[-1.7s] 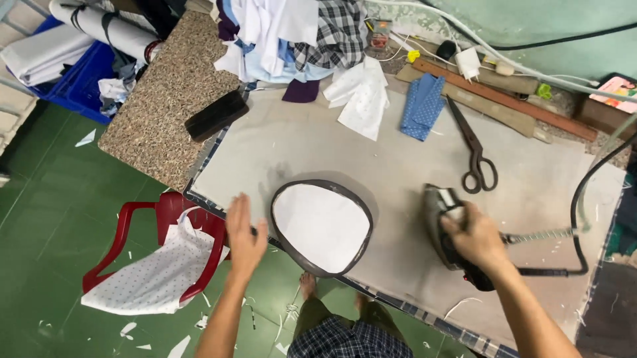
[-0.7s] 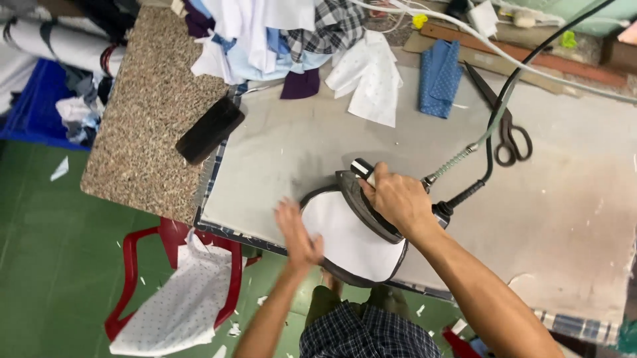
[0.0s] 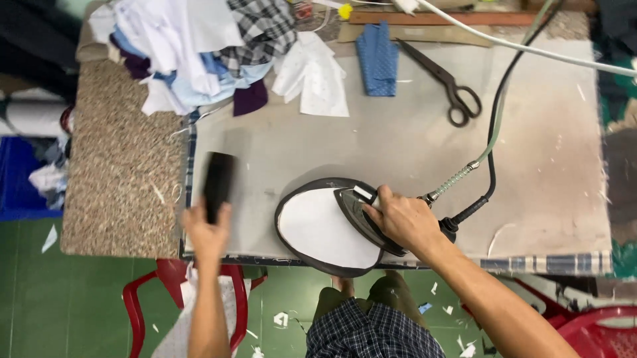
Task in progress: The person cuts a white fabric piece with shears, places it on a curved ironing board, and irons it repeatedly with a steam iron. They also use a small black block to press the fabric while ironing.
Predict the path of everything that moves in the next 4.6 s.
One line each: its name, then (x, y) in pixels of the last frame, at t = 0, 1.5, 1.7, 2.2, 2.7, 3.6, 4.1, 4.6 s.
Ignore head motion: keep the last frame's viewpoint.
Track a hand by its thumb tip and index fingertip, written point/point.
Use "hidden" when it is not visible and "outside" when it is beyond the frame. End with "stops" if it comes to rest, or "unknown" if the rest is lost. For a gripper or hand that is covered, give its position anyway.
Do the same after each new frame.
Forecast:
steam iron: (383, 219) (392, 225) (390, 214) (387, 190) (398, 220) (397, 234) (402, 257) (485, 226)
black rectangular block: (218, 186) (299, 217) (300, 217) (306, 216) (303, 216) (302, 216) (304, 216) (382, 192)
left hand: (230, 208)/(203, 198) (304, 237)/(311, 210) (304, 235)/(309, 210) (310, 234)/(315, 208) (306, 236)/(315, 213) (305, 237)/(313, 213) (309, 237)/(316, 212) (388, 210)/(399, 183)
right hand: (366, 208)/(383, 205) (395, 201)/(417, 213) (391, 195)/(415, 202) (376, 159)/(397, 166) (405, 184)/(421, 194) (411, 200)/(426, 211) (411, 229)/(422, 237) (473, 212)/(494, 211)

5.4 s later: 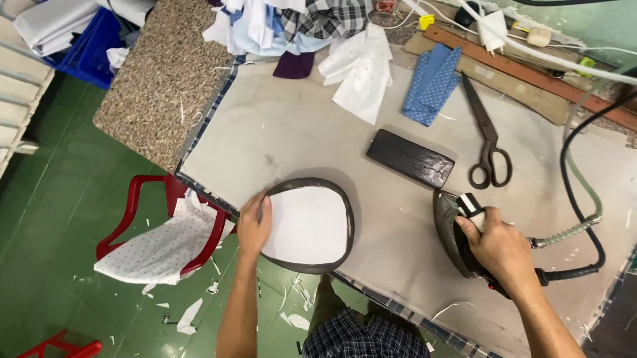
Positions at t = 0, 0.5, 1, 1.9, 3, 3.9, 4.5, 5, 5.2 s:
steam iron: (468, 237) (441, 246) (319, 214) (335, 196) (336, 291) (260, 193) (278, 183) (294, 180) (283, 179)
oval pressing pad with white fabric on top: (306, 226) (306, 238) (303, 233) (302, 235) (297, 235) (318, 238) stops
left hand: (268, 200)/(266, 189) (273, 284)/(249, 268) (283, 238)/(267, 212) (252, 247)/(252, 216) (253, 246)/(254, 219) (309, 286)/(288, 274) (319, 293)/(276, 274) stops
right hand: (459, 220)/(487, 219) (433, 236)/(447, 213) (307, 211)/(330, 206) (321, 169)/(346, 170) (340, 282)/(362, 287) (228, 211)/(237, 191) (243, 176)/(261, 163) (272, 171)/(290, 160) (256, 172)/(272, 159)

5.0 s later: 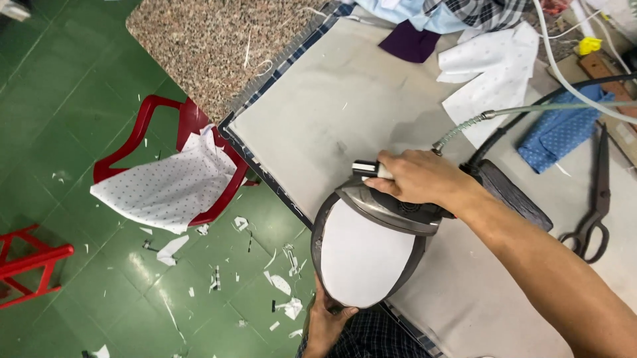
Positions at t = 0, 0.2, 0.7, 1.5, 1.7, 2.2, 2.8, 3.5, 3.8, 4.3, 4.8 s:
steam iron: (391, 201) (376, 193) (424, 219) (439, 285) (471, 326) (446, 290) (451, 308) outside outside (424, 305) (425, 254)
oval pressing pad with white fabric on top: (367, 246) (367, 245) (362, 248) (360, 250) (377, 252) (398, 269) (399, 267) (393, 277) (385, 293) (378, 257) (381, 246)
left hand: (358, 309)/(313, 273) (359, 307)/(312, 272) (358, 311)/(326, 265) (356, 312)/(329, 268) (387, 338)/(371, 351) (349, 246)/(353, 214) (343, 249)/(342, 209) (344, 257)/(336, 223) (334, 322)/(317, 276) (324, 272)/(310, 238) (354, 244)/(346, 196)
right hand: (369, 183)/(389, 172) (347, 175)/(366, 162) (416, 179)/(438, 185) (450, 258)/(465, 264) (476, 299)/(495, 310) (453, 271)/(471, 272) (465, 288)/(478, 292) outside outside (427, 293)/(444, 295) (427, 234)/(449, 249)

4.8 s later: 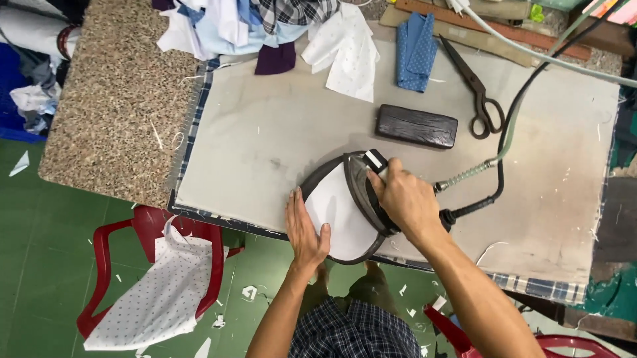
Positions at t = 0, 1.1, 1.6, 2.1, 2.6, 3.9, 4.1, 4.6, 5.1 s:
steam iron: (378, 193) (357, 192) (414, 180) (581, 241) outside hidden hidden hidden outside
oval pressing pad with white fabric on top: (343, 209) (356, 225) (354, 209) (350, 186) stops
black rectangular block: (416, 126) (416, 126) (416, 126) (418, 126) (486, 166) (402, 179) (330, 175) (333, 170) (436, 166)
left hand: (328, 224)/(300, 193) (323, 278)/(284, 265) (355, 242)/(321, 224) (434, 148)/(411, 121) (517, 217)/(500, 181) (268, 217)/(264, 190) (260, 191)/(248, 168) (271, 196)/(259, 172) (281, 191)/(264, 171)
right hand: (368, 178)/(392, 179) (324, 190)/(344, 184) (409, 145)/(423, 148) (589, 222)/(597, 222) outside (399, 208)/(394, 180) (318, 195)/(305, 176) (318, 189)/(315, 164) (412, 172)/(425, 152)

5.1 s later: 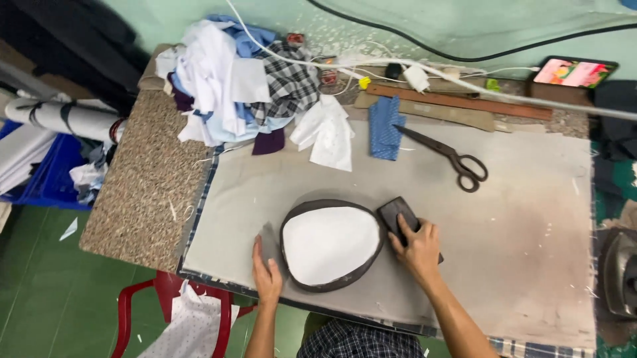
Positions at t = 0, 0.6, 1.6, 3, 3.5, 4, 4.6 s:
steam iron: (619, 273) (619, 273) (619, 273) hidden (383, 245) (325, 227) (316, 209)
oval pressing pad with white fabric on top: (330, 245) (330, 245) (330, 245) (317, 247) (317, 251) (307, 250) (313, 248)
black rectangular block: (408, 230) (409, 231) (392, 218) (425, 221) stops
left hand: (270, 258)/(257, 240) (282, 261)/(266, 241) (303, 274)/(272, 260) (386, 268)/(372, 244) (282, 255)/(267, 239) (273, 255)/(259, 239) (277, 254)/(261, 241)
right hand: (391, 234)/(401, 215) (394, 237)/(406, 217) (379, 220)/(390, 200) unknown

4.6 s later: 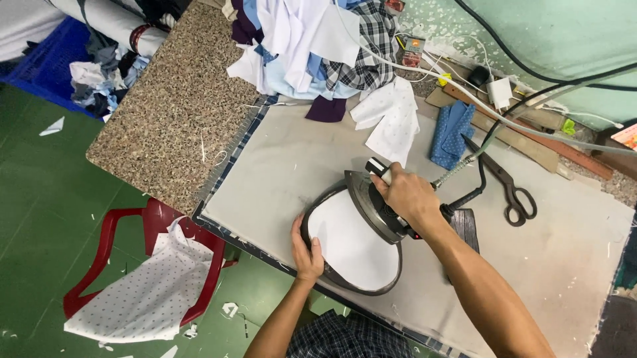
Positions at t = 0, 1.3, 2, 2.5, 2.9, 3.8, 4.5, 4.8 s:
steam iron: (380, 206) (430, 268) (460, 344) (439, 317) (387, 244) (377, 230) (378, 256) (324, 244)
oval pressing pad with white fabric on top: (351, 240) (352, 240) (358, 246) (317, 252) (305, 272) (315, 249) stops
left hand: (315, 236)/(299, 217) (314, 237)/(300, 221) (401, 221)/(396, 204) (299, 217)/(289, 206) (255, 299)/(257, 294) (247, 313)/(234, 299) (281, 282)/(260, 257) (293, 267)/(267, 244)
right hand: (375, 178)/(395, 177) (418, 224)/(432, 227) (447, 310)/(462, 315) (426, 293)/(441, 293) (370, 218)/(388, 214) (387, 255)/(395, 219) (368, 227)/(375, 214) (314, 216)/(335, 206)

